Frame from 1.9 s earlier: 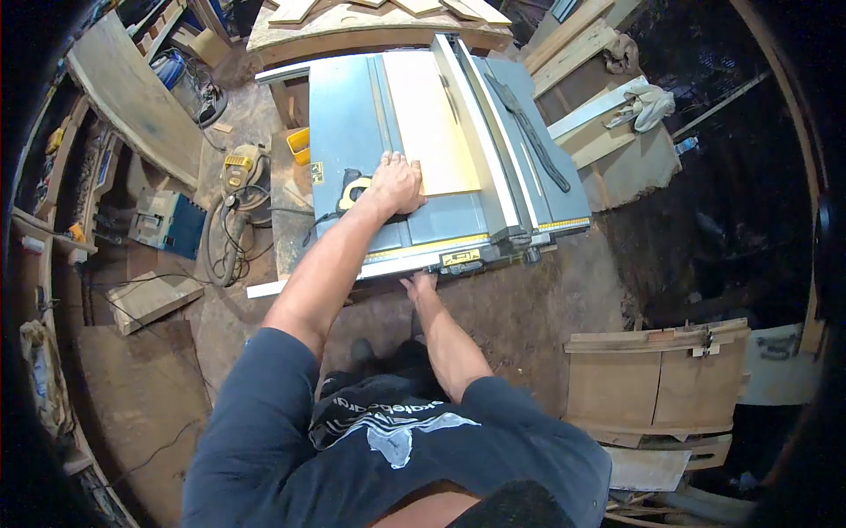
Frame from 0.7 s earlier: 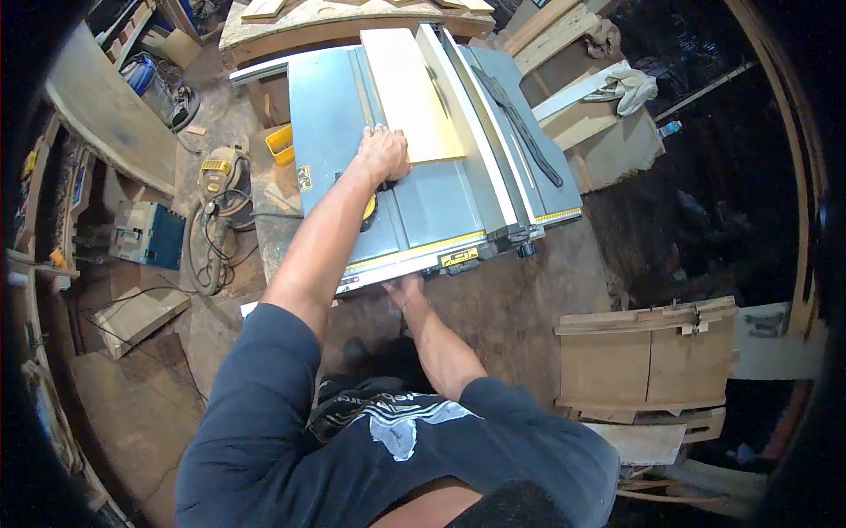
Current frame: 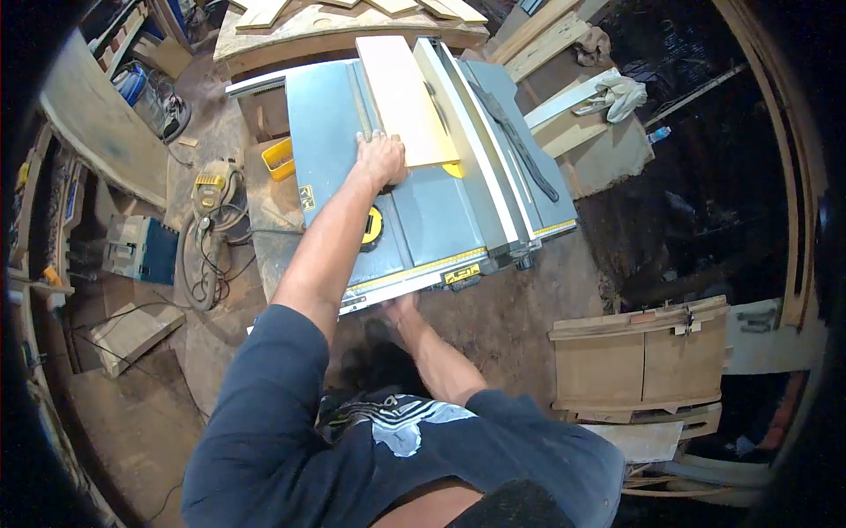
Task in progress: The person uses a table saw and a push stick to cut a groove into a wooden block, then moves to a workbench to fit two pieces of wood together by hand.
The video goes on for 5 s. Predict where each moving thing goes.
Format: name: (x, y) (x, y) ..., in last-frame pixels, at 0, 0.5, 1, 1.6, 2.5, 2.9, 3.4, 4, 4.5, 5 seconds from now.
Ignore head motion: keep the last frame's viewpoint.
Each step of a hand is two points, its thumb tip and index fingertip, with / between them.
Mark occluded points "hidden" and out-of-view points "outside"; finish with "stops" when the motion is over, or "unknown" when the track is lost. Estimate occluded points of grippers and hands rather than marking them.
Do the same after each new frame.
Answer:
wide light wooden board: (402, 98) (399, 93) (397, 89) (397, 87) (395, 85) (396, 84) (400, 94) (422, 164) (445, 254) (441, 318)
long thin wooden strip: hidden hidden hidden hidden hidden hidden hidden (467, 159) (481, 231) (495, 240)
left hand: (400, 167)/(392, 144) (400, 158)/(389, 128) (392, 152)/(389, 134) (386, 149)/(389, 136) (387, 143)/(389, 132) (385, 143)/(387, 131) (395, 160)/(387, 136) (426, 241)/(418, 218) (479, 354)/(463, 325) (460, 365)/(455, 358)
right hand: (405, 269)/(396, 268) (407, 264)/(389, 260) (412, 270)/(396, 262) (416, 284)/(390, 283) (424, 311)/(418, 321) (425, 315)/(421, 326) (426, 339)/(432, 346) (474, 319)/(467, 322) (508, 319)/(494, 323) (517, 297)/(500, 295)

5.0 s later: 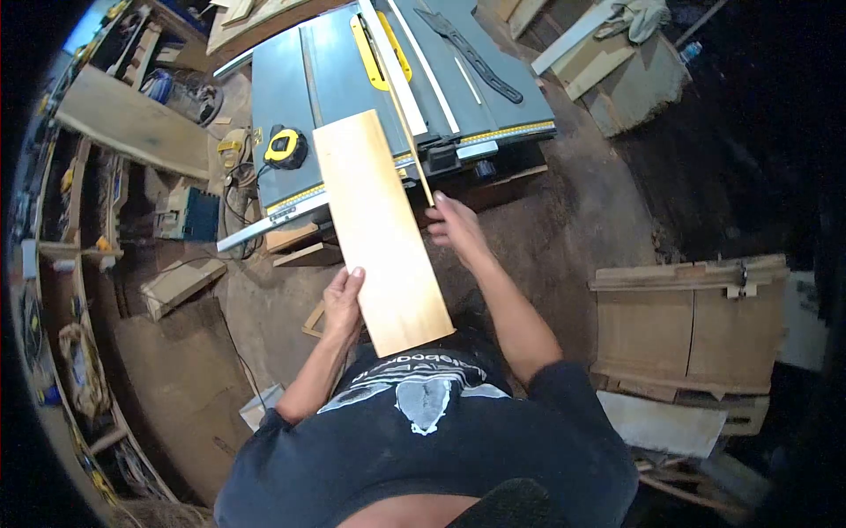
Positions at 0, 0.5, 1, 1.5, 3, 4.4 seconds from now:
wide light wooden board: (381, 231) (356, 226) (355, 144) (323, 141) stops
long thin wooden strip: (408, 139) (458, 225) (543, 129) (616, 72) outside outside
left hand: (360, 269)/(367, 265) (352, 281)/(353, 273) (358, 170)/(331, 161) (652, 118)/(648, 124) outside outside
right hand: (440, 198)/(436, 202) (515, 307)/(500, 319) (573, 256)/(552, 258) (640, 161)/(633, 159) outside outside

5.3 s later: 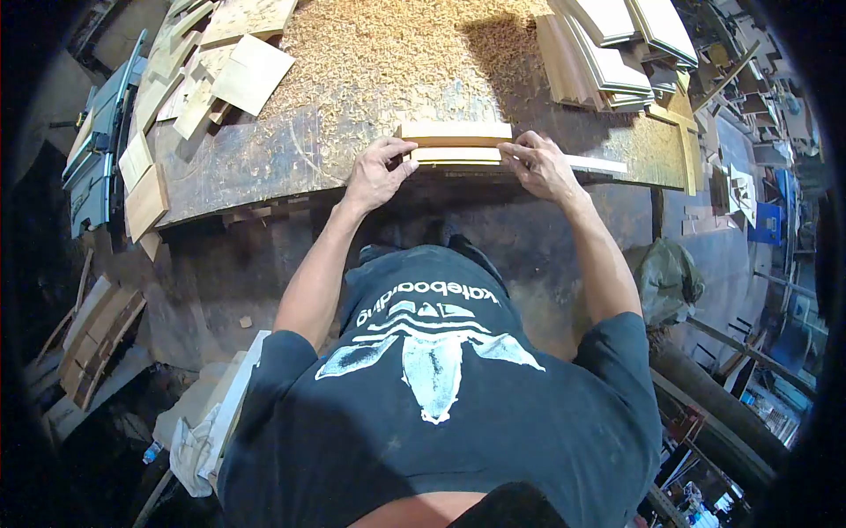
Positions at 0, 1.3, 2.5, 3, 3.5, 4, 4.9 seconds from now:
left hand: (416, 164)/(413, 147) (415, 167)/(410, 150) (423, 166)/(419, 148) (409, 169)/(406, 150) (409, 166)/(411, 149) (419, 170)/(417, 148) (402, 179)/(396, 144)

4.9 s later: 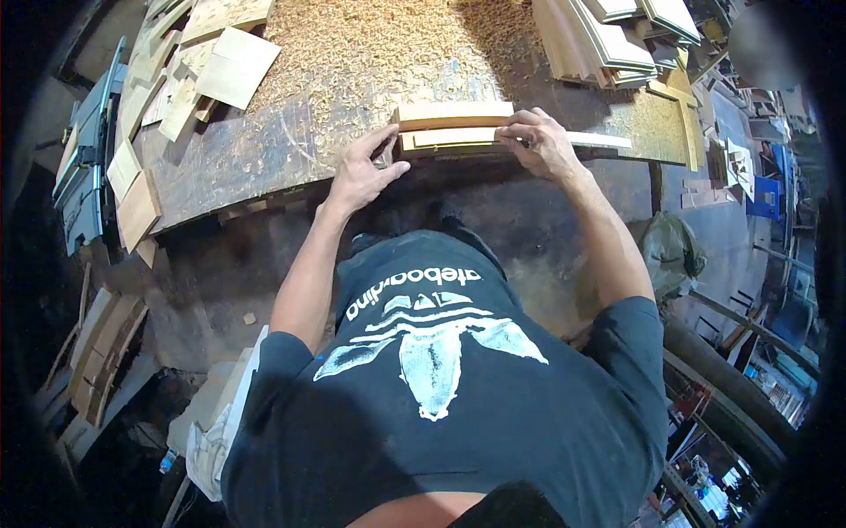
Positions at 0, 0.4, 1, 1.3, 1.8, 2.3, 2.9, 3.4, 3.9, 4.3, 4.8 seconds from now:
long thin wooden strip: (524, 136) (521, 136) (413, 152) (390, 149) (383, 150) (387, 138) (412, 150) (424, 153) (416, 158) (422, 171) (423, 168)
grooved wooden block: (452, 143) (452, 143) (365, 133) (344, 139) (333, 135) (325, 117) (351, 122) (365, 116) (361, 102) (369, 114) (364, 112)
left hand: (403, 164)/(394, 128) (381, 168)/(369, 138) (342, 129)/(350, 118) (320, 131)/(330, 124) (308, 124)/(314, 115) (292, 109)/(299, 94) (323, 108)/(332, 98) (343, 88)/(344, 90) (346, 80)/(346, 85) (358, 86)/(358, 92) (351, 85)/(353, 94)
right hand: (506, 141)/(502, 138) (506, 151)/(498, 134) (416, 161)/(409, 142) (398, 161)/(389, 143) (379, 166)/(369, 146) (391, 147)/(395, 133) (411, 154)/(416, 141) (409, 160)/(428, 127) (417, 205)/(445, 173) (409, 163)/(420, 136) (403, 170)/(407, 149)

